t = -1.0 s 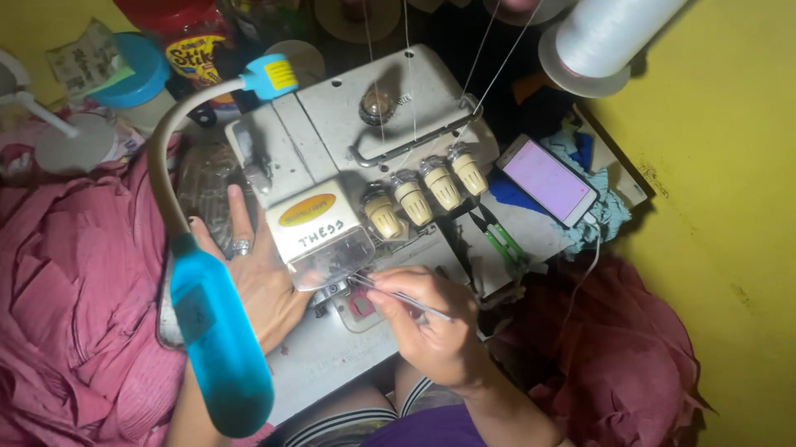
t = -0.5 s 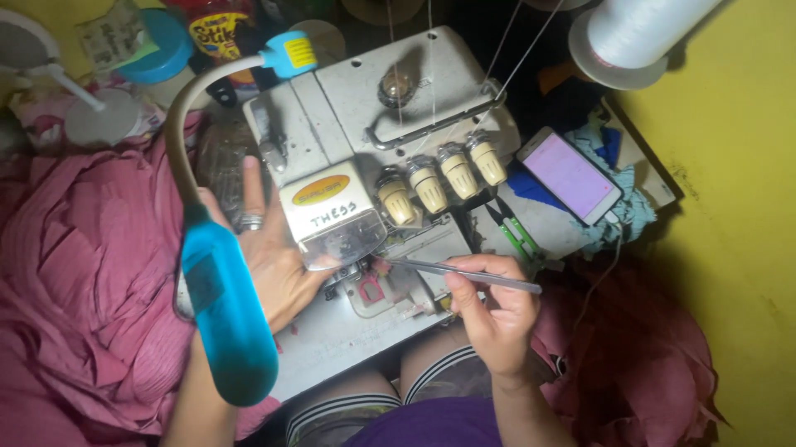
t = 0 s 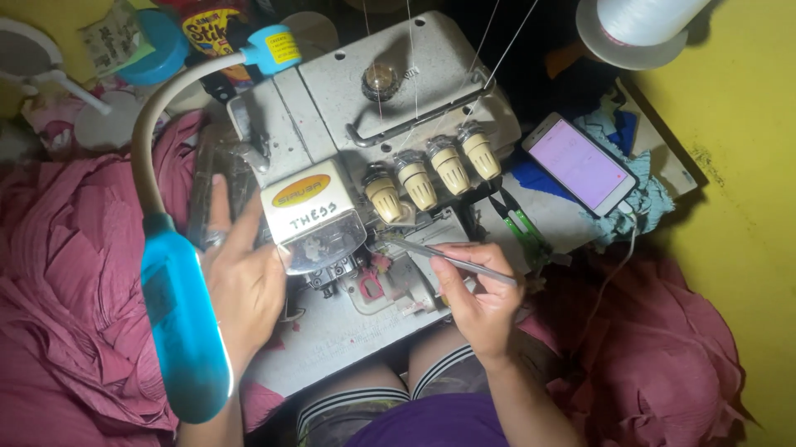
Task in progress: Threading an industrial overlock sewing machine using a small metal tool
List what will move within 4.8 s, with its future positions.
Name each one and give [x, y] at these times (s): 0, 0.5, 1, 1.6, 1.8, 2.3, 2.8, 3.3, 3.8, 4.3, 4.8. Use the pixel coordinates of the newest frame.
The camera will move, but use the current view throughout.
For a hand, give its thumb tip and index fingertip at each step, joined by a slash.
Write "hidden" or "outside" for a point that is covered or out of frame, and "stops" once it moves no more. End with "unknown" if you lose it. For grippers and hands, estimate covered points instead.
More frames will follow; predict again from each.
metal tweezers: [453, 261] [425, 253] [402, 258] [434, 242] [412, 252] [433, 231] [455, 263] [472, 263] [422, 255] [424, 256] [405, 268]
left hand: [285, 242]/[300, 235] [283, 259]/[271, 264] [286, 262]/[278, 272] [293, 248]/[293, 230] [300, 244]/[295, 221] [309, 243]/[298, 216] [337, 276]/[305, 245] [353, 356]/[326, 340] [300, 306]/[307, 296] [288, 304]/[295, 293] [286, 305]/[294, 293]
right hand: [438, 262]/[447, 255] [410, 254]/[417, 244] [380, 261]/[387, 250] [408, 245]/[416, 238] [390, 259]/[399, 245] [405, 236]/[413, 235] [439, 269]/[446, 260] [456, 267]/[460, 261] [409, 262]/[412, 251] [407, 263]/[411, 253] [378, 265]/[388, 253]

